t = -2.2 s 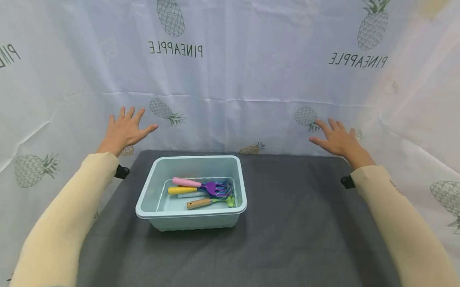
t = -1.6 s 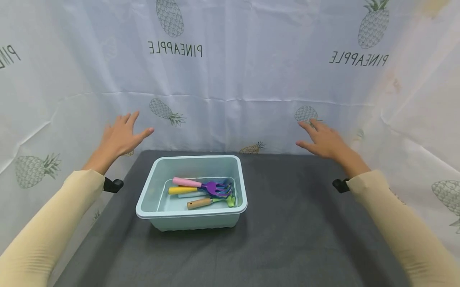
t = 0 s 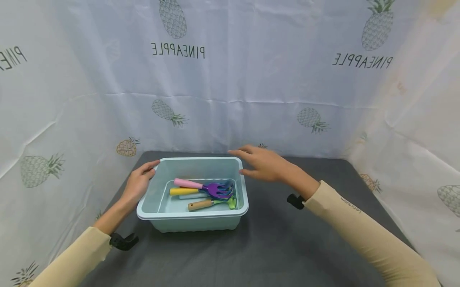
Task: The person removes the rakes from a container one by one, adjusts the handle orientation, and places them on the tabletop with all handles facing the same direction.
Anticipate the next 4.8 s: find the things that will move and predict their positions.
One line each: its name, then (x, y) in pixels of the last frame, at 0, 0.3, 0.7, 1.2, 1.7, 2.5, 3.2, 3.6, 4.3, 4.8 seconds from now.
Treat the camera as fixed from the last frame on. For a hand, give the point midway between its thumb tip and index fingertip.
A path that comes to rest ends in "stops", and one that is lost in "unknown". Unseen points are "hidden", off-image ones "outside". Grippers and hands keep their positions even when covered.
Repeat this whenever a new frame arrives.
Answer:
purple rake with pink handle: (203, 187) (203, 187) (203, 187) (203, 187) (203, 187) (203, 187) (202, 186) (202, 185) (201, 177) (204, 168)
right hand: (233, 164) (223, 166) (206, 165) (192, 168) (187, 172) (184, 182) (182, 184) (182, 183) (182, 175) (183, 164)

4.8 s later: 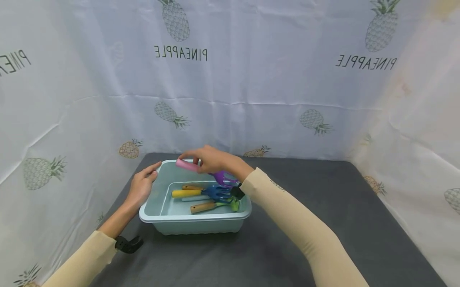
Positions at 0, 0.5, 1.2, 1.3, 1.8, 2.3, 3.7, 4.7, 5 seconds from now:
purple rake with pink handle: (206, 171) (206, 168) (229, 164) (234, 164) (257, 162) (275, 164) (287, 177) (286, 185) (286, 185)
right hand: (186, 166) (185, 164) (208, 161) (212, 160) (233, 157) (254, 158) (271, 174) (272, 183) (271, 183)

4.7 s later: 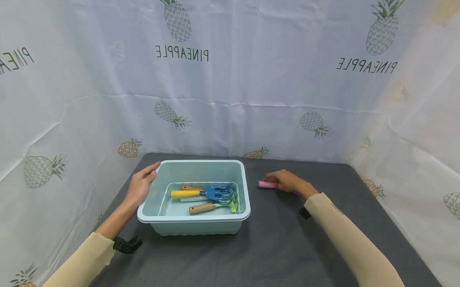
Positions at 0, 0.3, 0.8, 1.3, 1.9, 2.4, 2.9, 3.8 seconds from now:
right hand: (272, 184) (270, 185) (270, 184) (270, 184) (272, 175) (259, 166) (239, 158) (186, 174)

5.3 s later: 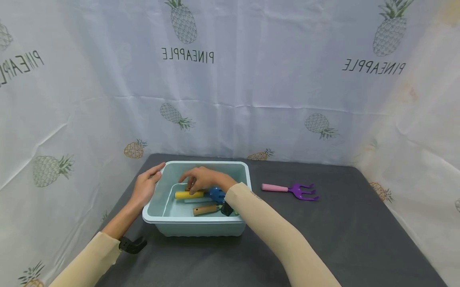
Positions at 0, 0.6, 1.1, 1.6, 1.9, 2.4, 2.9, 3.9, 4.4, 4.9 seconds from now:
blue rake with yellow handle: (206, 194) (205, 194) (206, 194) (205, 194) (205, 193) (204, 191) (203, 190) (206, 180) (210, 171) (227, 166)
right hand: (182, 191) (186, 195) (189, 195) (188, 192) (186, 191) (185, 189) (182, 187) (186, 177) (189, 169) (207, 163)

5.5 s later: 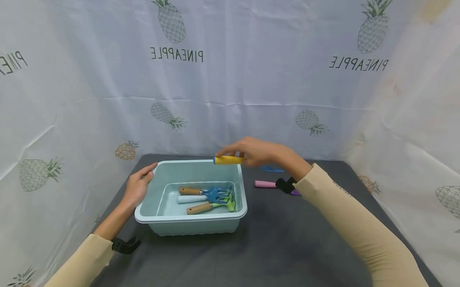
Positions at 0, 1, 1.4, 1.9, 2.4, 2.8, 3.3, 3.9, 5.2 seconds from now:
blue rake with yellow handle: (251, 162) (284, 167) (290, 172) (290, 182) (291, 195) (291, 200) (289, 203) stops
right hand: (230, 159) (266, 163) (272, 169) (276, 179) (277, 191) (276, 197) (274, 201) stops

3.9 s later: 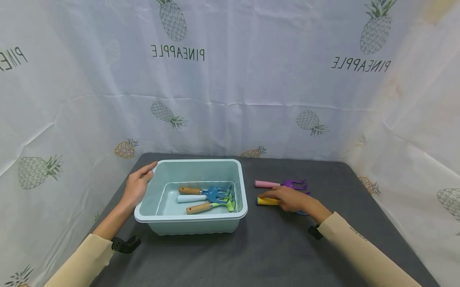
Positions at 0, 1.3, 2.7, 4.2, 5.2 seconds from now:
right hand: (270, 202) (271, 202) (263, 171) (190, 163) (183, 183)

